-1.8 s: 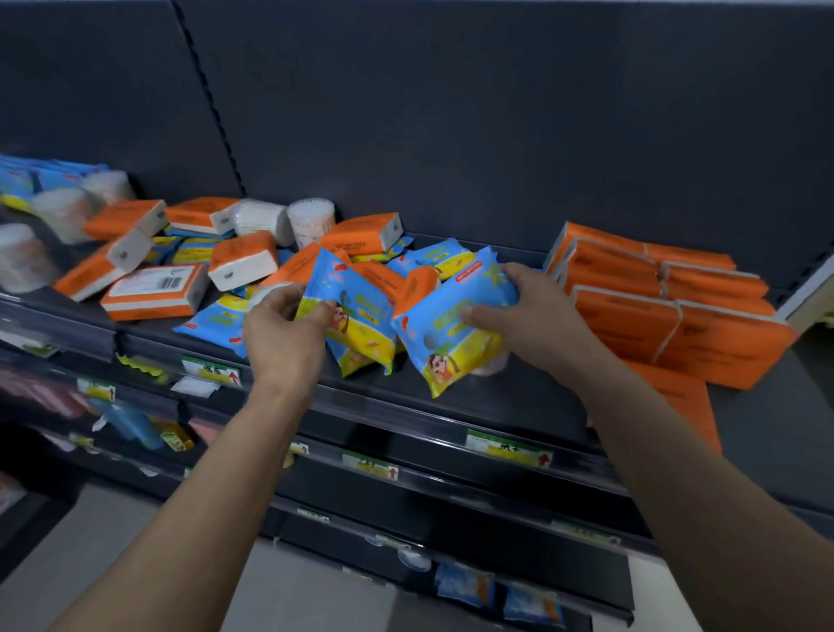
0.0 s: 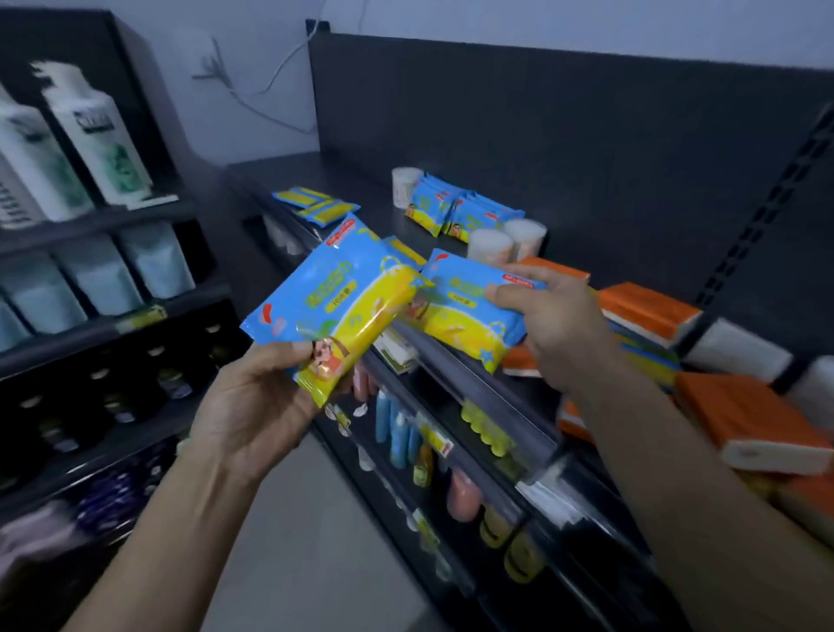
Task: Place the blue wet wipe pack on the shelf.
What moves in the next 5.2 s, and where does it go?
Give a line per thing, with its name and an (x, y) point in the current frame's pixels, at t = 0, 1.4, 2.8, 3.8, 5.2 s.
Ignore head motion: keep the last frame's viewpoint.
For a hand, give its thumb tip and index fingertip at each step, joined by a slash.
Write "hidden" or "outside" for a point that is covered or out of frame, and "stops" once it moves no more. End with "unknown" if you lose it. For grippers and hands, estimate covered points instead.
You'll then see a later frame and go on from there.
blue wet wipe pack: (336, 306) (387, 170) (418, 197) (397, 185) (397, 185)
blue wet wipe pack: (472, 308) (453, 198) (467, 227) (474, 228) (474, 228)
left hand: (314, 351)/(330, 313) (388, 176)/(391, 165) (417, 196)/(424, 178) (366, 176)/(373, 170) (301, 187)/(307, 187)
right hand: (480, 294)/(487, 276) (461, 186)/(461, 180) (482, 215)/(493, 204) (395, 181)/(407, 173) (316, 210)/(357, 208)

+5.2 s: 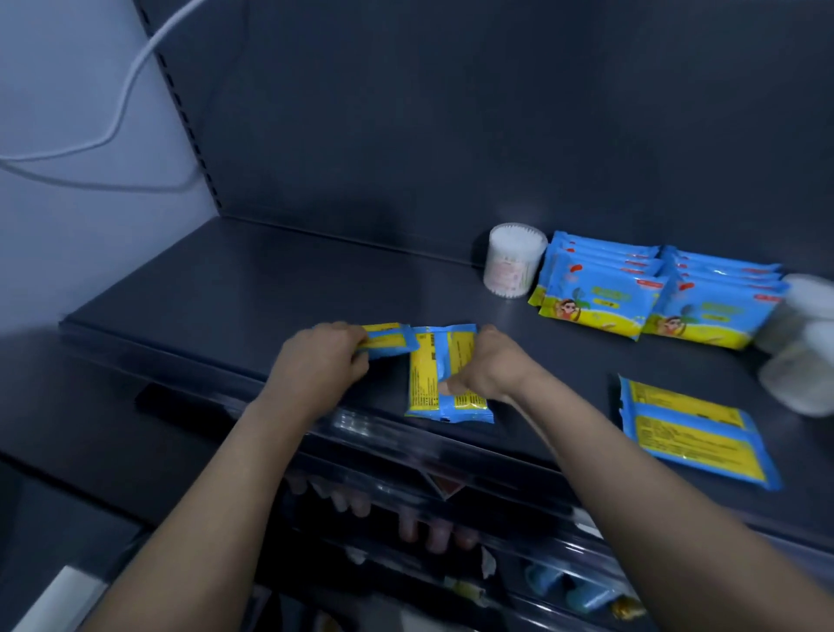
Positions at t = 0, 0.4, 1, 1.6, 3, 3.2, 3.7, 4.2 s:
blue wet wipe pack: (380, 340) (391, 309) (557, 289) (625, 295) (618, 314) (621, 316) (613, 310) (613, 310)
blue wet wipe pack: (447, 373) (485, 346) (673, 336) (749, 305) (719, 313) (739, 321) stops
blue wet wipe pack: (695, 431) (695, 431) (695, 431) (695, 431) (695, 431) (695, 431) (701, 432) (730, 394)
left hand: (365, 347)/(362, 335) (360, 300)/(361, 302) (528, 271)/(524, 280) (608, 269)/(602, 275) (612, 299)/(613, 274) (600, 309)/(609, 269) (694, 444)/(674, 377) (689, 398)/(684, 356)
right hand: (436, 385)/(481, 337) (496, 356)/(493, 339) (722, 313)/(666, 313) (775, 305)/(766, 273) (720, 322)/(712, 304) (702, 362)/(693, 341) (764, 371)/(755, 352) (820, 375)/(797, 353)

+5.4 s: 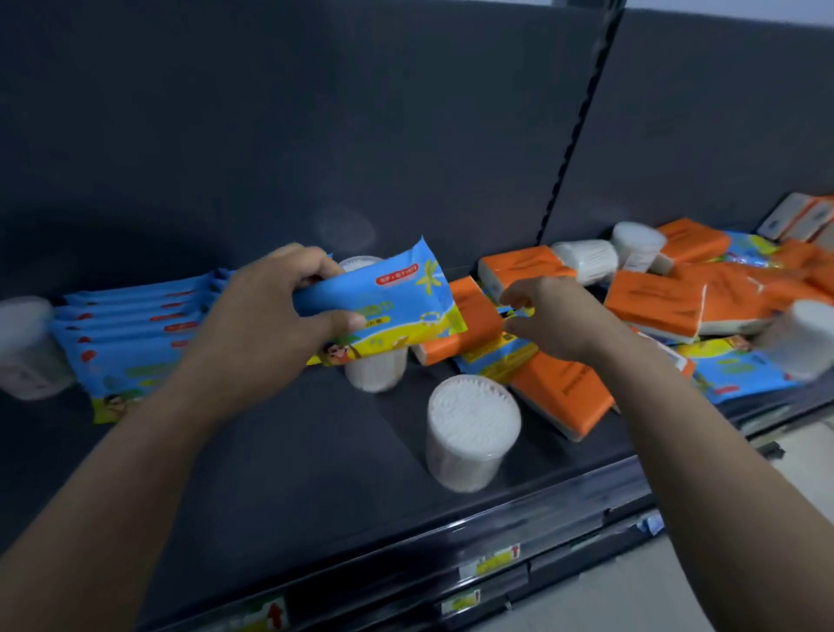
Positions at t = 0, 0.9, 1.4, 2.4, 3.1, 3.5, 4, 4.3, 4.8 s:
blue wet wipe pack: (380, 306) (462, 259) (412, 261) (104, 415) (142, 381) (138, 384) (150, 394) (144, 399) (143, 402)
blue wet wipe pack: (498, 349) (519, 299) (530, 277) (240, 343) (281, 379) (276, 347) (287, 342) (270, 354) (273, 355)
left hand: (364, 321)/(347, 299) (447, 276)/(434, 255) (396, 276)/(379, 256) (85, 431)/(58, 418) (126, 391)/(103, 378) (126, 389)/(96, 383) (133, 399)/(116, 384) (125, 396)/(119, 372) (125, 402)/(116, 364)
right hand: (503, 322)/(498, 294) (539, 292)/(536, 281) (543, 258)/(517, 251) (236, 325)/(209, 285) (304, 350)/(267, 280) (296, 329)/(283, 295) (334, 333)/(297, 273) (310, 346)/(294, 318) (292, 343)/(297, 299)

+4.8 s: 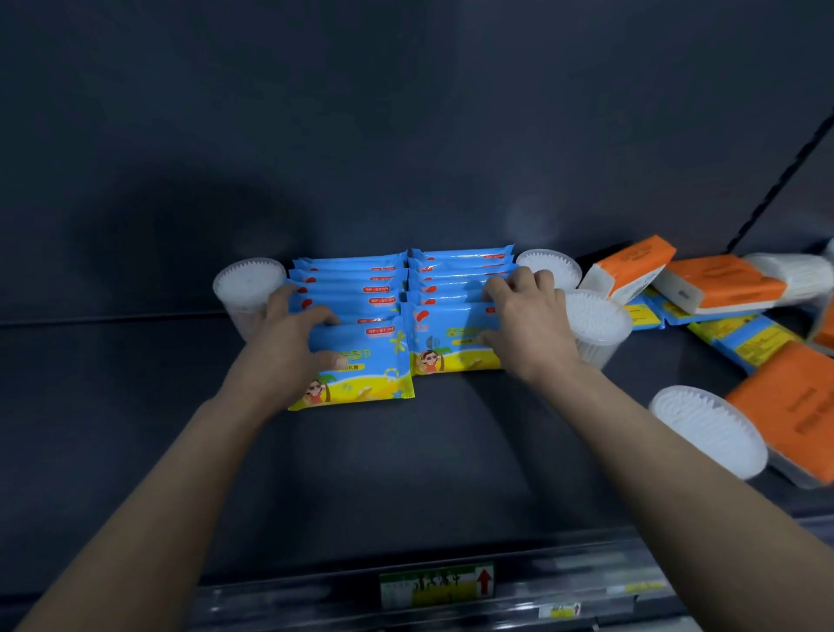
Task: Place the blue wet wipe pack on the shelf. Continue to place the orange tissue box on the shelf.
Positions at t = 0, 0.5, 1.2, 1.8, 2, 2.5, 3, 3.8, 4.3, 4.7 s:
blue wet wipe pack: (354, 364) (361, 357) (363, 347) (398, 360) stops
orange tissue pack: (790, 409) (790, 409) (790, 409) (790, 409) (790, 409) (790, 409) (790, 409) outside outside outside
left hand: (343, 361)/(337, 326) (349, 357)/(338, 302) (351, 363)/(326, 310) (353, 361)/(333, 304) (403, 332)/(407, 303) (827, 396)/(826, 364) outside outside/(806, 379) outside outside
right hand: (482, 328)/(489, 286) (498, 324)/(498, 285) (498, 320)/(494, 286) (490, 325)/(492, 294) (521, 338)/(523, 309) outside outside outside outside outside

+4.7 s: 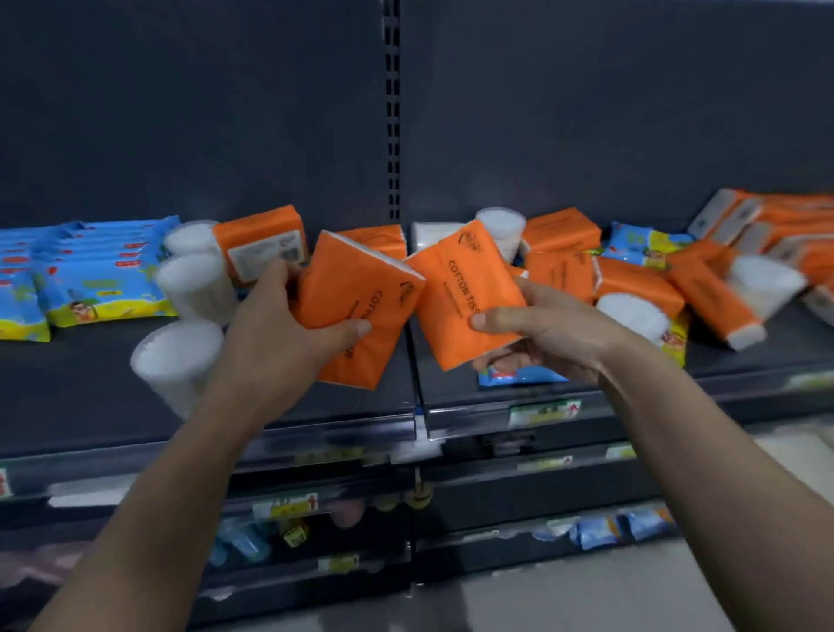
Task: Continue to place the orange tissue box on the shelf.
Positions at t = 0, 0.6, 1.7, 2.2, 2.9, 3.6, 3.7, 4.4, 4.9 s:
orange tissue pack: (358, 309) (763, 334) outside outside (833, 312) (811, 293) (811, 293) (826, 288) (830, 298)
orange tissue pack: (467, 293) outside outside outside outside outside outside outside outside
orange tissue pack: hidden outside outside outside outside (831, 255) (833, 254) outside outside
left hand: (373, 317)/(324, 269) (800, 355)/(748, 295) outside outside outside outside/(822, 236) outside/(822, 235) outside outside
right hand: (465, 321)/(464, 302) outside outside outside outside outside outside outside outside

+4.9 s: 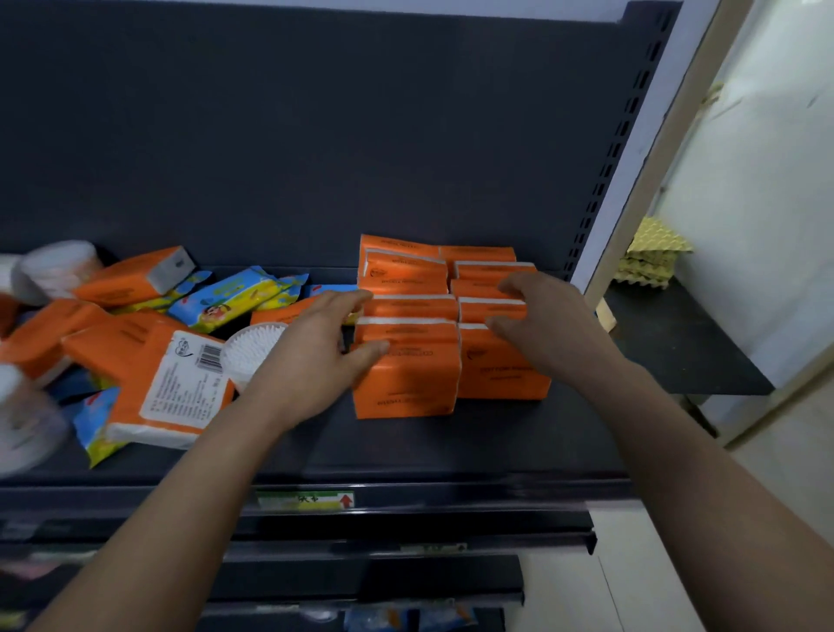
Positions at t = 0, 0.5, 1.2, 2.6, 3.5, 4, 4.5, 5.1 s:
orange tissue pack: (172, 387) (172, 387) (170, 388) (95, 222) (409, 394) (419, 441) (396, 445) (402, 410)
orange tissue pack: (287, 314) (287, 314) (293, 321) (295, 250) (552, 377) (537, 399) (508, 383) (509, 386)
left hand: (389, 340)/(373, 286) (189, 339)/(194, 303) (192, 345)/(184, 320) (143, 221)/(124, 181) (388, 395)/(428, 365) (373, 424)/(404, 429) (368, 452)/(373, 380) (372, 420)/(390, 367)
right hand: (487, 308)/(496, 277) (258, 338)/(270, 285) (287, 315)/(282, 276) (274, 243)/(310, 222) (555, 366)/(555, 333) (542, 401)/(541, 349) (522, 387)/(553, 339) (546, 361)/(549, 332)

